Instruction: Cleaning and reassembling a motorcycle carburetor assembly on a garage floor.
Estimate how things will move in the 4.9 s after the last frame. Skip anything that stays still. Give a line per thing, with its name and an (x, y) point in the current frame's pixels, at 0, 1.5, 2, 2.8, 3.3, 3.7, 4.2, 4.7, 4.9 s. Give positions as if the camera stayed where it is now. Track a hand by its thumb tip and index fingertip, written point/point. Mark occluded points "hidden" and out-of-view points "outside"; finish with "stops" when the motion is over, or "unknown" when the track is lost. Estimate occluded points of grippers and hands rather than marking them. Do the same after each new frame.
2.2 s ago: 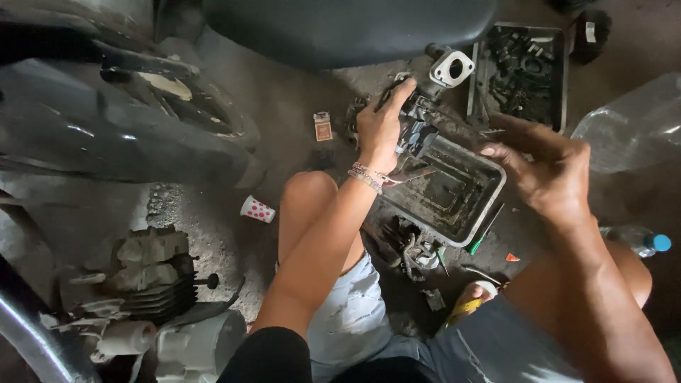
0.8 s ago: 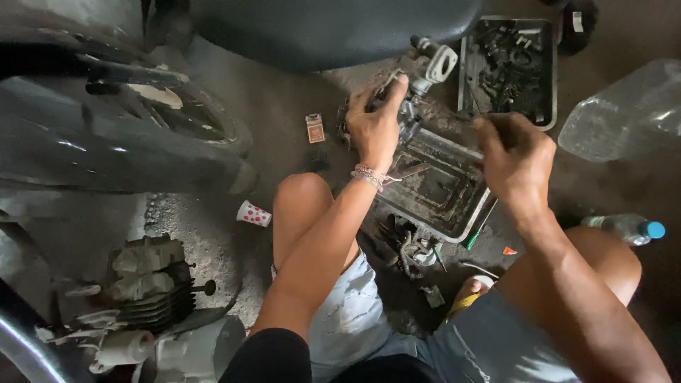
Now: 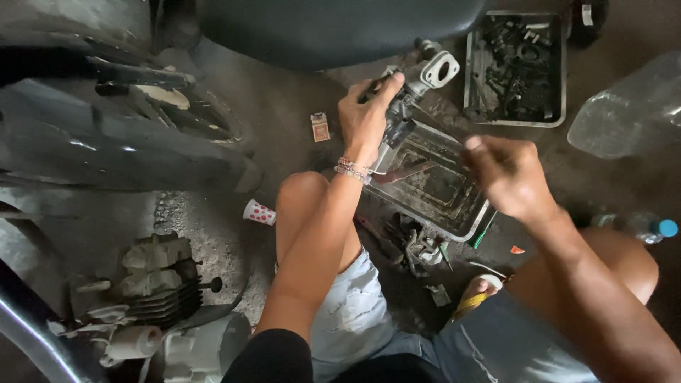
dark-handled screwdriver: (458, 138) (461, 114) (458, 131) (460, 124) (462, 125) (458, 125) (465, 136) (456, 123) (460, 114)
left hand: (396, 80)/(389, 87) (393, 79)/(395, 92) (412, 85)/(398, 74) (405, 77)/(402, 81) (400, 76)/(397, 87) (393, 77)/(393, 84) (404, 75)/(402, 75) (390, 79)/(399, 78) (392, 79)/(401, 83)
right hand: (472, 143)/(467, 174) (476, 122)/(481, 109) (477, 131)/(462, 147) (463, 148)/(463, 123) (466, 157)/(475, 132) (459, 135)/(480, 135) (491, 122)/(474, 159) (461, 144)/(467, 125) (471, 124)/(477, 104)

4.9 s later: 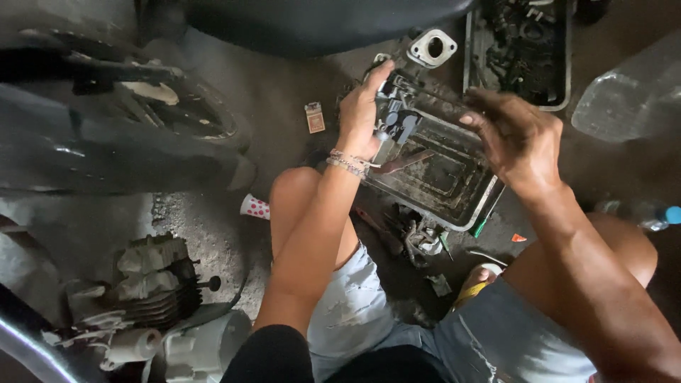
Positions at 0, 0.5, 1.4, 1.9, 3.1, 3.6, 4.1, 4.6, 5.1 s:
metal carburetor assembly with intake flange: (405, 90) (402, 90) (418, 106) (415, 72) (416, 77) (405, 74) (410, 84) (411, 79) (417, 74)
dark-handled screwdriver: (455, 104) (456, 107) (478, 109) (480, 94) (469, 108) (458, 105) (465, 110) (464, 100) (477, 92)
left hand: (384, 70)/(393, 73) (380, 70)/(386, 76) (400, 83)/(408, 93) (397, 69)/(401, 75) (403, 64)/(399, 70) (390, 63)/(394, 74) (398, 65)/(394, 73) (395, 63)/(399, 92) (396, 65)/(400, 73)
right hand: (467, 114)/(473, 92) (462, 121)/(474, 87) (489, 100)/(501, 100) (506, 91)/(494, 126) (472, 119)/(481, 107) (470, 117)/(469, 105) (484, 118)/(480, 121) (494, 100)/(489, 115) (516, 80)/(490, 99)

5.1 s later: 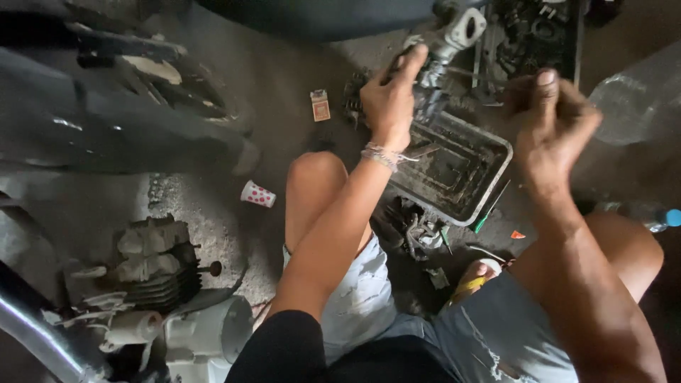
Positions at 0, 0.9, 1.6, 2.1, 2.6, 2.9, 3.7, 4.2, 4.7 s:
metal carburetor assembly with intake flange: (437, 63) (428, 67) (527, 65) (474, 72) (482, 49) (480, 52) (473, 68) (483, 71) (490, 71)
dark-handled screwdriver: (500, 84) (546, 107) hidden hidden hidden hidden hidden hidden hidden
left hand: (418, 52)/(418, 61) (394, 60)/(411, 48) (510, 98)/(507, 50) (422, 71)/(450, 48) (436, 47)/(436, 55) (438, 53)/(455, 19) (442, 87)/(446, 35) (470, 98)/(460, 43) (477, 108)/(448, 36)
right hand: (544, 74)/(512, 93) (559, 82)/(563, 95) (576, 74)/(590, 78) (631, 33)/(622, 35) (477, 91)/(463, 117) (480, 91)/(464, 117) (483, 105)/(478, 111) (491, 103)/(468, 120) (484, 109)/(467, 102)

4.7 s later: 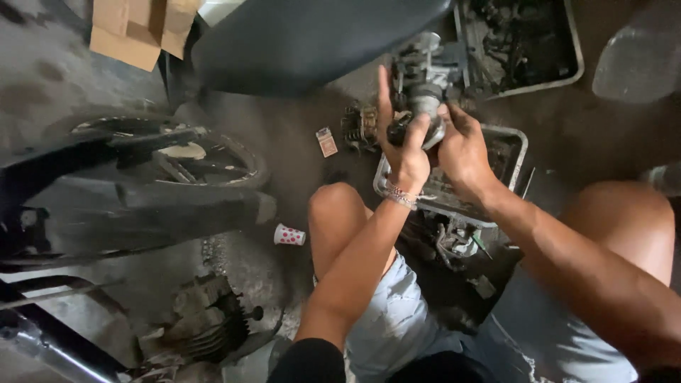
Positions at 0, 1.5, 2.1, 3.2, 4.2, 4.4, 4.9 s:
metal carburetor assembly with intake flange: (427, 87) (388, 82) (391, 77) (386, 83) (398, 93) (391, 91) (458, 84)
dark-handled screwdriver: hidden (454, 92) (452, 107) (443, 109) (444, 118) (449, 109) (460, 88)
left hand: (424, 121)/(384, 70) (356, 97)/(362, 63) (368, 98)/(369, 83) (371, 89)/(356, 54) (372, 101)/(367, 69) (363, 96)/(362, 69) (429, 125)/(434, 91)
right hand: (444, 115)/(431, 111) (468, 83)/(460, 82) (471, 109)/(470, 121) (454, 105)/(446, 112) (447, 128)/(445, 132) (490, 79)/(490, 90) (511, 44)/(500, 50)

